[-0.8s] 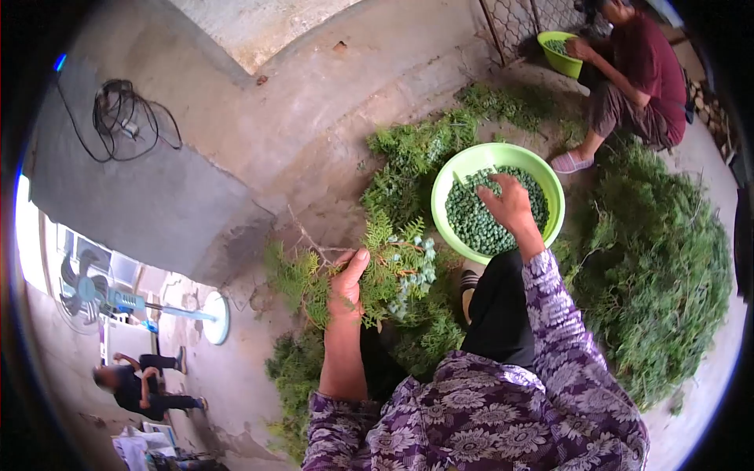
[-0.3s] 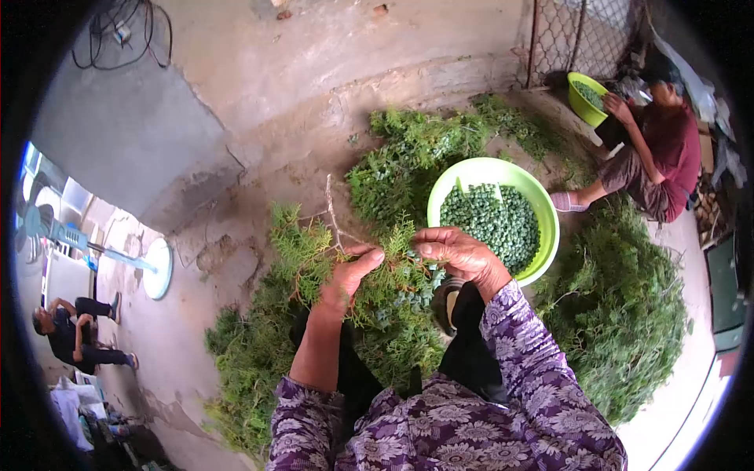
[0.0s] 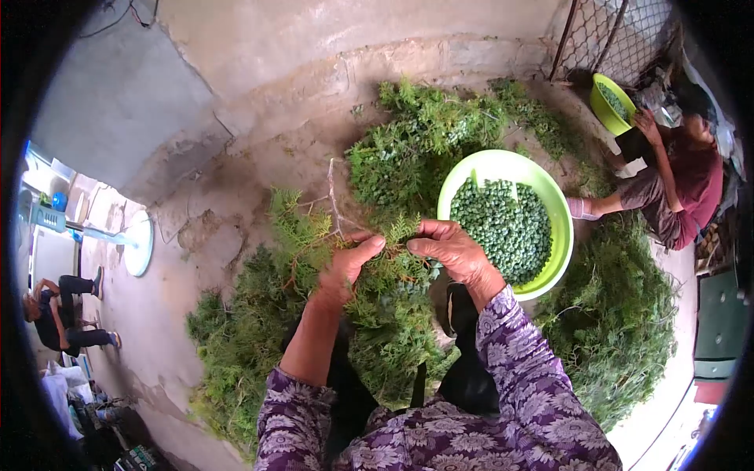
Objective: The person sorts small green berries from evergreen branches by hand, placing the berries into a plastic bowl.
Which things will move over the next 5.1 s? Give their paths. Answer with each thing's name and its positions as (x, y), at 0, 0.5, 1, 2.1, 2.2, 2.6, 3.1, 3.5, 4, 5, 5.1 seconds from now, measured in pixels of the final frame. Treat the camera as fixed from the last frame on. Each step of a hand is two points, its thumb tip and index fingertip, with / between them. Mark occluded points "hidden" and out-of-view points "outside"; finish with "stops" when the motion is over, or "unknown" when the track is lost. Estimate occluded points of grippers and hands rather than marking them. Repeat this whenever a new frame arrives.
evergreen branch with berries: (362, 257) (368, 228) (372, 226) (365, 201) (365, 202) (363, 202) (356, 205) (350, 208) (354, 204) (347, 213) (348, 213)
handful of small green berries: hidden hidden hidden hidden hidden (378, 239) (376, 247) (395, 214) (394, 221) (390, 234) (394, 222)
left hand: (382, 238)/(384, 235) (371, 212)/(368, 212) (369, 202)/(374, 205) (346, 191)/(365, 189) (346, 191)/(366, 189) (349, 190)/(361, 190) (330, 193)/(339, 193) (322, 195)/(331, 195) (337, 193)/(353, 191) (320, 198)/(331, 197) (320, 200)/(332, 199)
right hand: (412, 246)/(411, 246) (449, 199)/(443, 194) (422, 214)/(405, 203) (377, 243)/(375, 228) (374, 247)/(372, 229) (371, 248)/(370, 228) (370, 252)/(373, 239) (399, 216)/(391, 210) (377, 240)/(367, 220) (384, 241)/(379, 245) (392, 225)/(385, 225)

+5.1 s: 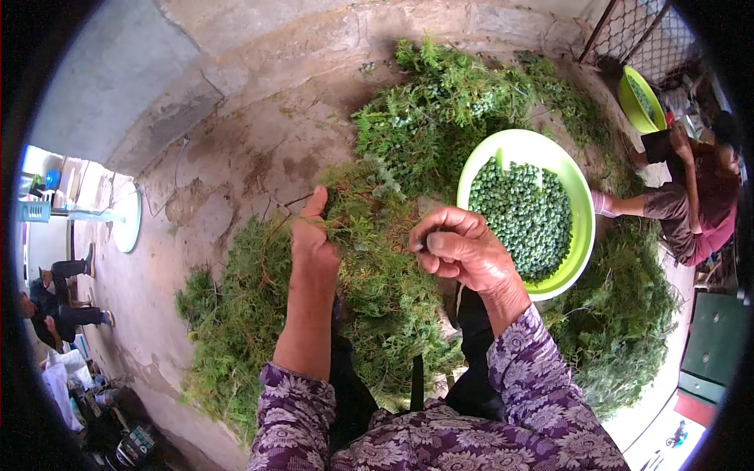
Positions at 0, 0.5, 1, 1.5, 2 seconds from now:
evergreen branch with berries: (358, 204) (371, 205) (356, 207) (341, 208) (352, 210)
left hand: (322, 187)/(338, 185) (344, 185)/(362, 184) (321, 186)/(333, 184) (298, 190)/(314, 188) (312, 189)/(335, 183)
right hand: (426, 246)/(416, 244) (389, 265)/(384, 241) (421, 244)/(417, 233) (511, 199)/(511, 189) (377, 262)/(383, 242)

